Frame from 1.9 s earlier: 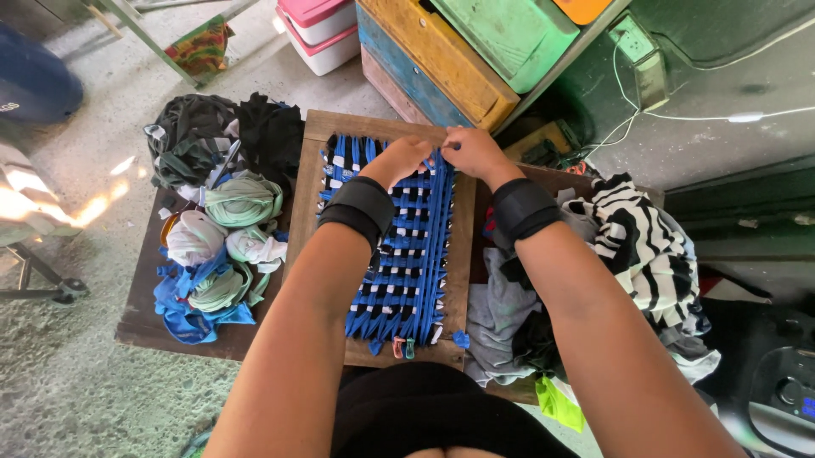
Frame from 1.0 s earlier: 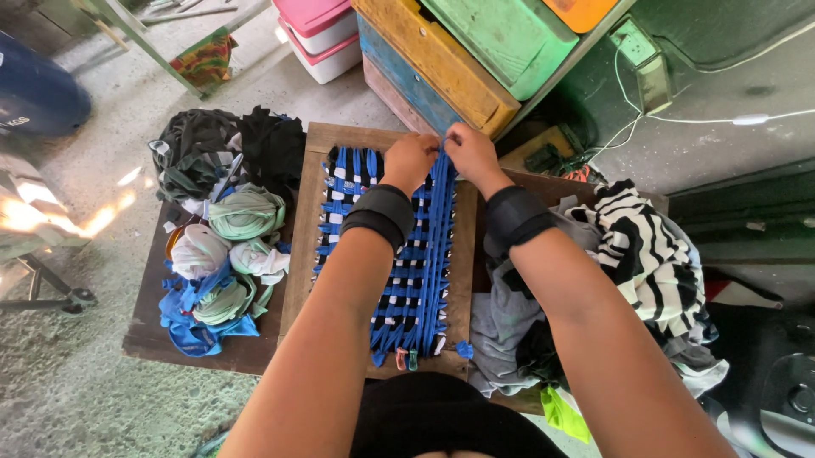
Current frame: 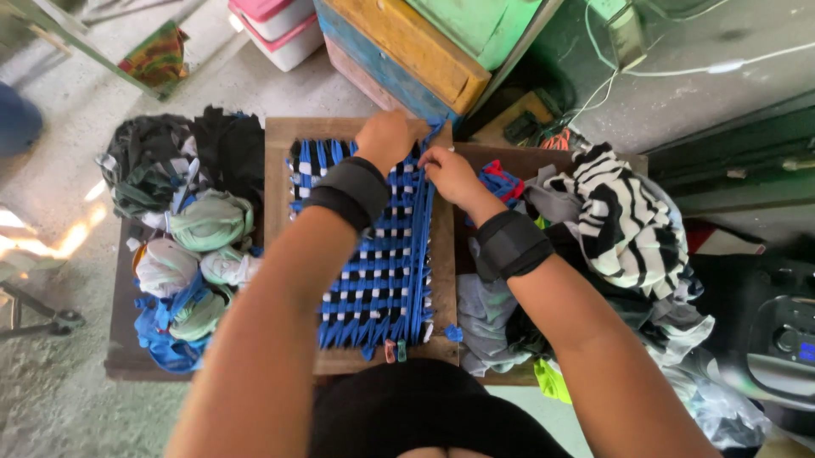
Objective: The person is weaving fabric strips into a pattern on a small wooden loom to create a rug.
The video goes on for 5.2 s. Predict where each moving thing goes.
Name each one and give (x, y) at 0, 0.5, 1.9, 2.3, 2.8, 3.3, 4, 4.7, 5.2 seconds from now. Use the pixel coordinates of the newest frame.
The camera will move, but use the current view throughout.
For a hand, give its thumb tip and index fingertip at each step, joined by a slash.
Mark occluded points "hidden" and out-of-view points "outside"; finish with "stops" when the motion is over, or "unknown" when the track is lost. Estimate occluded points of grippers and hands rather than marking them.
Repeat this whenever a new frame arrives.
long blue fabric strip: (422, 223) (415, 224) (393, 257) (392, 256) (401, 260) (416, 285) (396, 297) (383, 306) (386, 315)
small green clip: (401, 351) (401, 351) (417, 339) stops
left hand: (409, 128)/(402, 125) (419, 328)/(402, 306) (412, 300)/(399, 308) (410, 300)/(400, 306) (422, 295)/(418, 302) (408, 316)/(394, 312) (403, 310)/(401, 304) (392, 312)/(388, 304) (415, 307)/(420, 300)
right hand: (427, 166)/(422, 165) (432, 140)/(420, 146) (422, 352)/(418, 330) (423, 352)/(416, 329) (434, 309)/(431, 283) (430, 282)/(419, 278) (407, 298)/(398, 297) (387, 319)/(371, 311) (385, 313)/(374, 305)

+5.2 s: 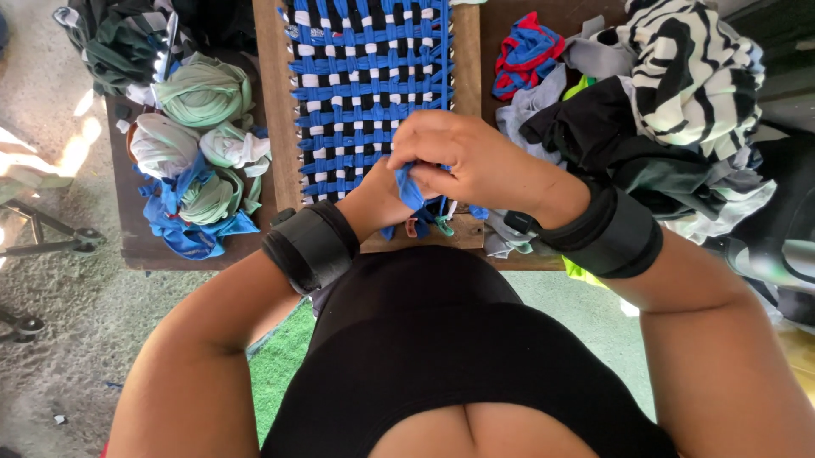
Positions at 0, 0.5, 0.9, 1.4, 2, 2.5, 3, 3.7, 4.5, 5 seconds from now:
long blue fabric strip: (409, 188) (437, 212) (440, 181) (401, 179) (398, 195) (427, 215) (425, 220) (425, 218) (423, 208) (424, 207)
left hand: (442, 182)/(446, 176) (417, 203)/(414, 211) (411, 194)/(413, 198) (428, 185)/(429, 184) (432, 189)/(437, 189) (412, 211)/(406, 213) (413, 228)/(406, 222) (415, 231)/(408, 218) (417, 224)/(409, 213) (423, 231)/(416, 209)
right hand: (410, 179)/(396, 167) (467, 211)/(453, 204) (454, 160)/(442, 154) (403, 173)/(386, 156) (386, 186)/(376, 176) (430, 192)/(426, 186) (434, 202)/(434, 190) (436, 199)/(439, 190) (435, 193)/(439, 192) (437, 182)/(444, 185)

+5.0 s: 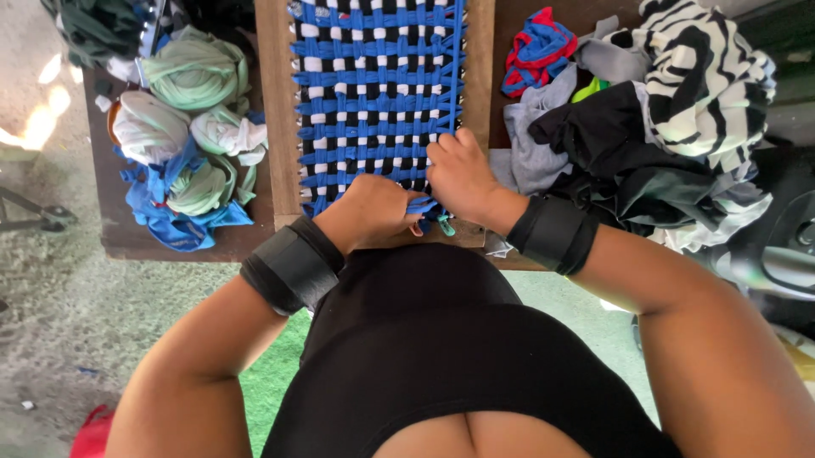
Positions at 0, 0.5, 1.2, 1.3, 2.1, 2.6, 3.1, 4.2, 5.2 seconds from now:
long blue fabric strip: (423, 205) (427, 205) (432, 188) (432, 192) (441, 128) (427, 158) (429, 167) (420, 162) (410, 183)
left hand: (421, 229)/(414, 207) (423, 225)/(417, 208) (417, 220)/(408, 214) (416, 209)/(409, 210) (428, 215)/(419, 193) (417, 219)/(402, 198) (433, 215)/(406, 218) (402, 211)/(399, 210) (426, 162)/(420, 154)
right hand: (436, 179)/(444, 183) (437, 196)/(445, 184) (431, 154)/(436, 156) (428, 157)/(433, 151) (449, 25)/(454, 26) (419, 136)/(432, 124) (418, 162)/(430, 150) (413, 162)/(426, 153) (398, 172)/(391, 164)

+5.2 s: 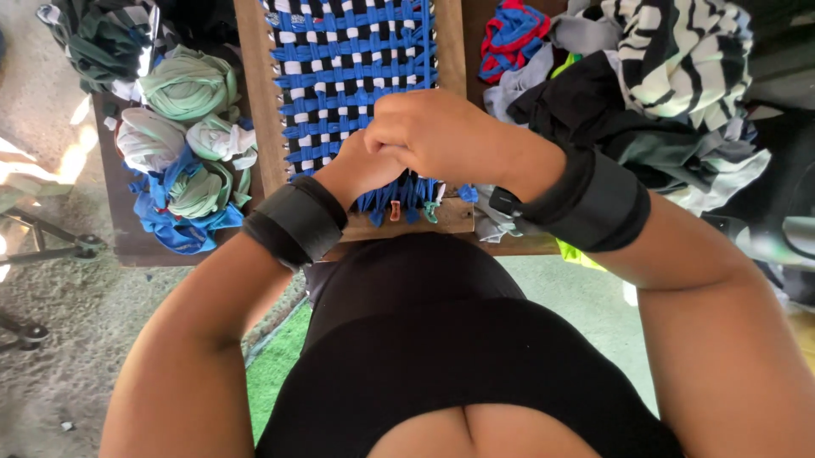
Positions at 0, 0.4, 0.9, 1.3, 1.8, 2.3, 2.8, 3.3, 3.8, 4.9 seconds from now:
long blue fabric strip: (402, 172) (397, 150) (416, 187) (421, 188) (423, 187) (426, 168) (429, 128) (422, 147) (415, 157) (425, 109)
left hand: (419, 153)/(414, 147) (411, 157)/(412, 156) (405, 168)/(410, 168) (385, 204)/(411, 156) (408, 176)/(425, 164) (417, 156)/(425, 157) (423, 167)/(414, 165) (413, 167)/(406, 173) (416, 165)/(407, 170) (429, 170)/(427, 164)
right hand: (385, 157)/(378, 150) (401, 141)/(381, 137) (437, 189)/(438, 179) (448, 193)/(448, 190) (451, 195)/(450, 191) (447, 187)/(441, 175) (432, 124)/(427, 110) (417, 148)/(411, 134) (411, 161)/(402, 144) (438, 82)/(427, 73)

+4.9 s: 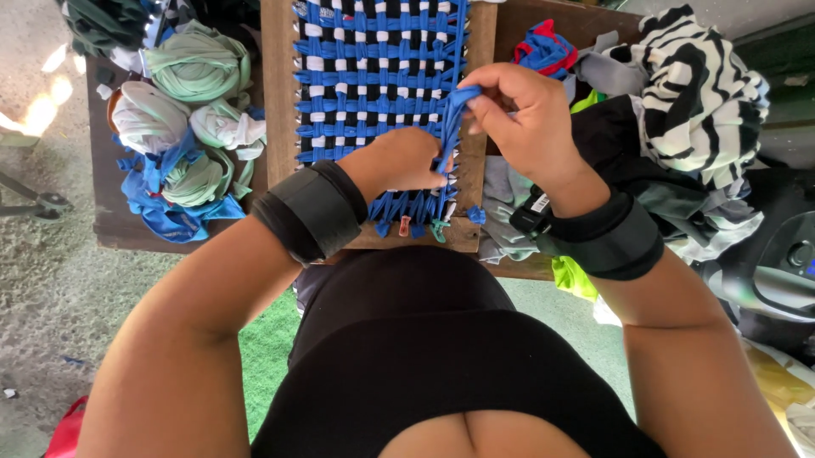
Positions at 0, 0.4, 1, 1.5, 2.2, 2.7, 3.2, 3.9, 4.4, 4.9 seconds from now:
long blue fabric strip: (452, 121) (423, 137) (426, 135) (428, 131) (439, 128) (445, 122) (445, 107) (439, 116) (401, 181) (394, 184)
left hand: (444, 181)/(442, 173) (441, 172)/(428, 167) (438, 171)/(424, 168) (439, 169)/(425, 162) (444, 127)/(429, 131) (457, 83)/(449, 86) (455, 30)/(446, 46) (438, 190)/(434, 170) (425, 189)/(436, 171) (427, 187)/(429, 185)
right hand: (475, 99)/(466, 88) (480, 97)/(474, 69) (458, 106)/(469, 84) (464, 100)/(467, 75) (472, 93)/(466, 69) (475, 88)/(466, 76) (472, 91)/(469, 76) (447, 100)/(433, 84) (416, 179)/(382, 179) (406, 183)/(374, 182)

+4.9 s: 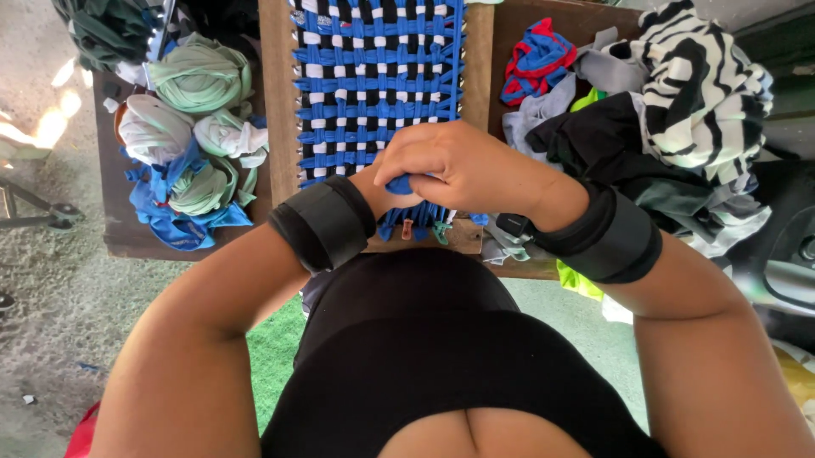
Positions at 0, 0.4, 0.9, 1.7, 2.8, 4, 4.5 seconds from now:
long blue fabric strip: (400, 184) (402, 213) (405, 201) (411, 171) (426, 171) (445, 203) (455, 203)
left hand: (433, 187)/(434, 185) (423, 200)/(419, 204) (415, 200)/(408, 197) (421, 186)/(433, 175) (410, 208)/(417, 200) (405, 240)/(432, 165) (404, 216)/(442, 160)
right hand: (413, 183)/(381, 183) (418, 210)/(388, 216) (414, 197)/(385, 195) (424, 166)/(399, 158) (432, 157)/(410, 148) (469, 190)/(468, 185) (467, 188)/(469, 185)

